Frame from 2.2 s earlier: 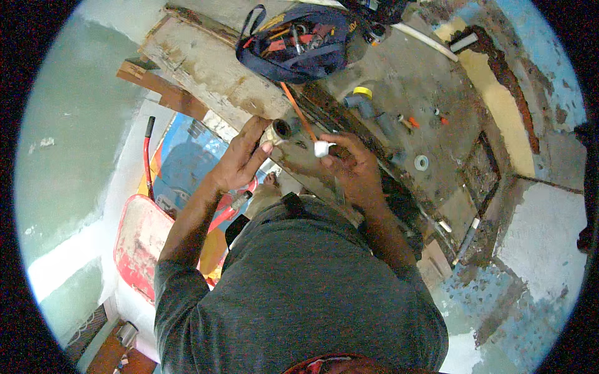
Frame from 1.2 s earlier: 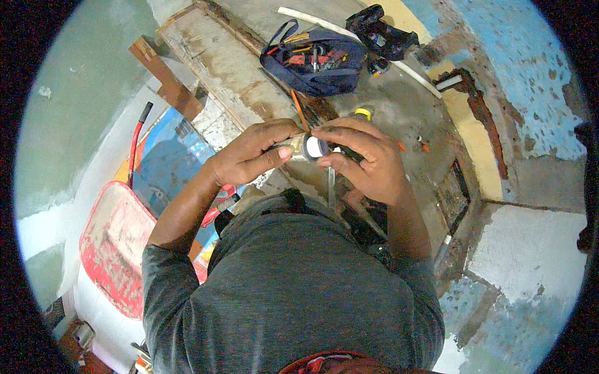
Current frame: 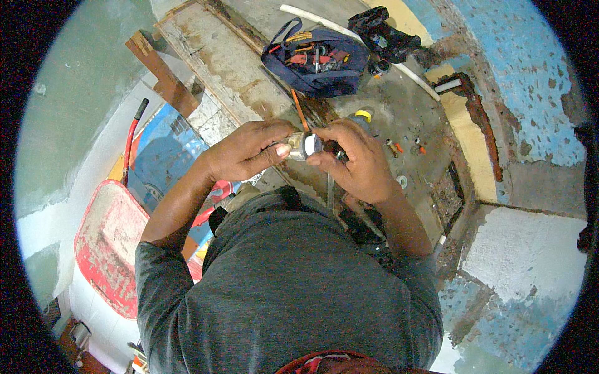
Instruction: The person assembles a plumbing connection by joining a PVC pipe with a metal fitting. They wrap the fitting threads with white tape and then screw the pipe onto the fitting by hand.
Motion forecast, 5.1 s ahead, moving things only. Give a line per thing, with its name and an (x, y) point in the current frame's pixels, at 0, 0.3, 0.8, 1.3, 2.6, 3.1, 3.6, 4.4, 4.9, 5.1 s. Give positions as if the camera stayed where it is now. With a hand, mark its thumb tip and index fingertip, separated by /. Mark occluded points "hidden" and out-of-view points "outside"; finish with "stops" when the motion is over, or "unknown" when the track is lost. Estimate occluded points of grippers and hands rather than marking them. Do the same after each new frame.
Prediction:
grey PVC elbow pipe with metal fitting: (292, 147) (294, 149) (293, 157) (295, 166) (296, 175) (296, 182) (297, 184) (294, 185) stops
grey threaded adapter with white tape: (314, 144) (316, 149) (314, 155) (314, 161) (313, 176) (310, 180) (312, 184) (308, 185) stops
left hand: (289, 151)/(291, 143) (294, 150)/(293, 152) (293, 155)/(297, 159) (292, 166)/(297, 160) (296, 173)/(291, 175) (292, 182)/(300, 177) (291, 186)/(301, 176) (290, 186)/(297, 176) (286, 188)/(296, 179) (285, 192)/(298, 181)
right hand: (312, 163)/(315, 133) (318, 167)/(316, 136) (313, 170)/(320, 149) (309, 168)/(322, 161) (312, 191)/(315, 166) (308, 186)/(320, 177) (309, 198)/(317, 180) (304, 195)/(313, 183) (305, 202)/(313, 180) (306, 196)/(311, 181)

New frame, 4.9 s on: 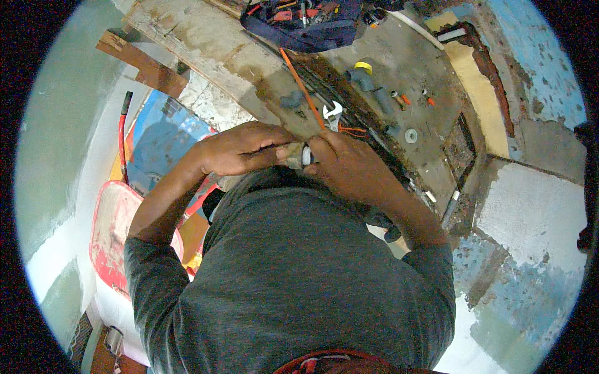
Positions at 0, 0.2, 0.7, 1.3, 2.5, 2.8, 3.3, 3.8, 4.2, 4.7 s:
grey PVC elbow pipe with metal fitting: (292, 155) (293, 158) (296, 159) (299, 152) (289, 134) (289, 123) (282, 119) (275, 126) (286, 118) (282, 104)
grey threaded adapter with white tape: (307, 155) (309, 157) (314, 162) (320, 156) (312, 130) (312, 122) (310, 111) (307, 105) (304, 101) (302, 97)
left hand: (284, 159)/(294, 146) (284, 163)/(297, 148) (291, 164)/(303, 150) (288, 160)/(307, 144) (290, 136)/(298, 131) (288, 131)/(286, 109) (290, 108)/(285, 122) (289, 111)/(288, 121) (296, 127)/(295, 107) (288, 106)/(284, 102)
right hand: (308, 172)/(313, 145) (308, 165)/(312, 147) (310, 179)/(320, 154) (320, 168)/(328, 140) (310, 143)/(321, 125) (308, 125)/(309, 112) (317, 104)/(324, 89) (307, 110)/(314, 108) (305, 109)/(311, 115) (328, 102)/(327, 113)

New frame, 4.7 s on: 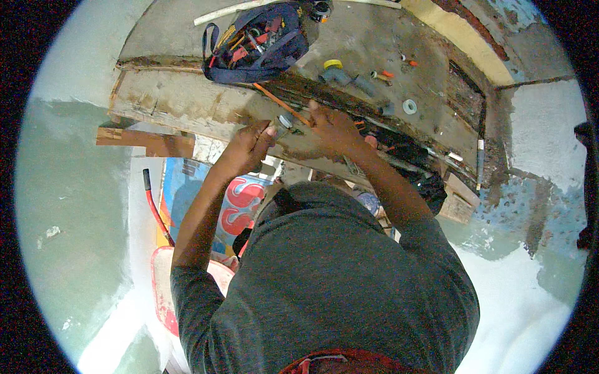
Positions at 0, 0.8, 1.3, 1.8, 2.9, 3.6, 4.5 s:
grey PVC elbow pipe with metal fitting: (274, 132) (265, 131) (254, 136) (266, 124) stops
grey threaded adapter with white tape: (285, 121) (294, 125) (294, 126) hidden (298, 112) stops
brass tap with orange handle: (382, 78) (382, 78) (382, 78) (382, 78) (394, 84) (383, 97) (401, 114)
left hand: (275, 135)/(272, 132) (280, 137)/(279, 121) (275, 135)/(272, 119) (331, 123)/(329, 112) (378, 96)/(372, 93) (367, 100)/(357, 104) (379, 90)/(382, 88)
right hand: (309, 115)/(316, 123) (413, 122)/(418, 120) (405, 120)/(409, 112) (396, 94)/(398, 84) (393, 97)/(394, 83) (382, 109)/(389, 94) (398, 123)/(406, 109)

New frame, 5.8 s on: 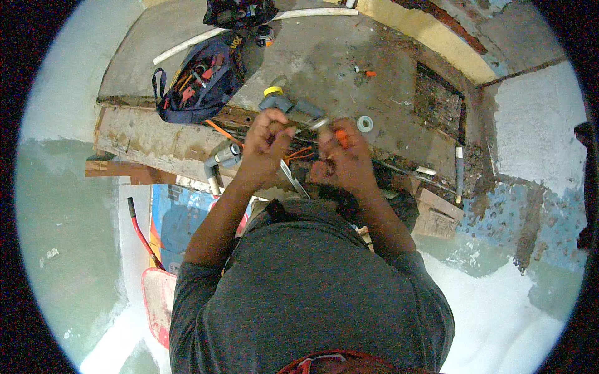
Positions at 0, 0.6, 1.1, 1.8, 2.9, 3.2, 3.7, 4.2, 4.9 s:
brass tap with orange handle: (328, 134) (335, 148) (305, 142) (283, 145) (283, 146) (284, 145) (292, 154) (286, 146) (246, 164)
left hand: (288, 133)/(283, 124) (307, 126)/(302, 119) (302, 142)/(308, 145) (290, 151)/(293, 141) (287, 150)/(292, 140) (290, 153)/(294, 142) (284, 162)/(289, 142) (283, 157)/(284, 136) (242, 172)/(244, 150)
right hand: (325, 134)/(330, 129) (338, 142)/(323, 140) (320, 136)/(310, 130) (299, 145)/(299, 143) (296, 161)/(303, 153) (297, 159)/(302, 152) (301, 154)/(299, 168) (305, 153)/(304, 132) (260, 153)/(266, 143)

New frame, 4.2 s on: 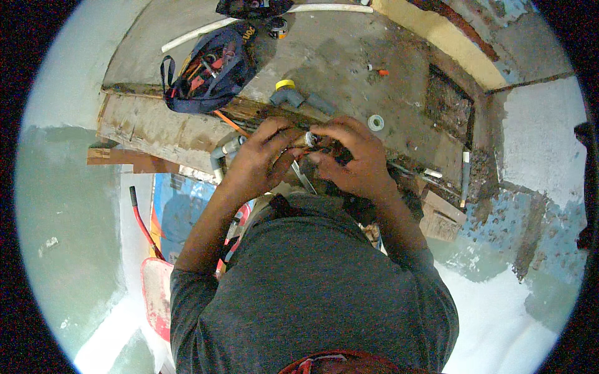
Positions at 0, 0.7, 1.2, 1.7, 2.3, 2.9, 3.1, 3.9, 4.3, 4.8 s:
brass tap with orange handle: (299, 142) (258, 158) (245, 164) (248, 154) (232, 161) (237, 162) (237, 163) (241, 175) (237, 173) (243, 165)
left hand: (297, 153)/(299, 132) (253, 167)/(257, 144) (243, 171)/(247, 151) (251, 165)/(249, 147) (238, 168)/(239, 153) (238, 171)/(240, 156) (240, 175)/(241, 157) (242, 188)/(248, 170) (241, 184)/(242, 165) (240, 173)/(250, 162)
right hand: (320, 150)/(320, 129) (275, 148)/(281, 138) (268, 137)/(266, 143) (271, 142)/(273, 148) (272, 138)/(277, 126) (298, 140)/(293, 133) (290, 154)/(288, 137) (263, 169)/(263, 163) (272, 152)/(270, 145) (258, 163)/(263, 155)

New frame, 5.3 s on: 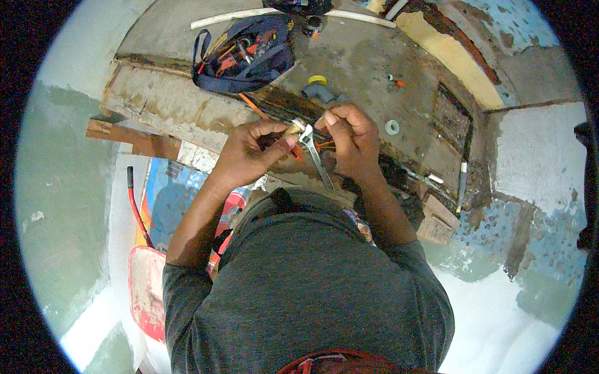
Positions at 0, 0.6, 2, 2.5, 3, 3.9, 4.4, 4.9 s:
brass tap with orange handle: (289, 134) (276, 133) (272, 132) (284, 133) (282, 135) (276, 135) (267, 131) (252, 131)
strand of old white thread tape: hidden hidden hidden (298, 126) (304, 141) (315, 133) (338, 116) (404, 129)
left hand: (292, 144)/(291, 139) (284, 139)/(284, 126) (273, 136)/(272, 125) (289, 140)/(286, 127) (287, 144)/(286, 131) (277, 142)/(276, 129) (270, 138)/(270, 127) (252, 137)/(255, 123)
right hand: (325, 118)/(324, 119) (295, 129)/(298, 123) (366, 90)/(366, 91) (304, 136)/(305, 140) (312, 130)/(305, 131) (326, 109)/(320, 122) (407, 99)/(399, 99) (496, 161)/(495, 159)

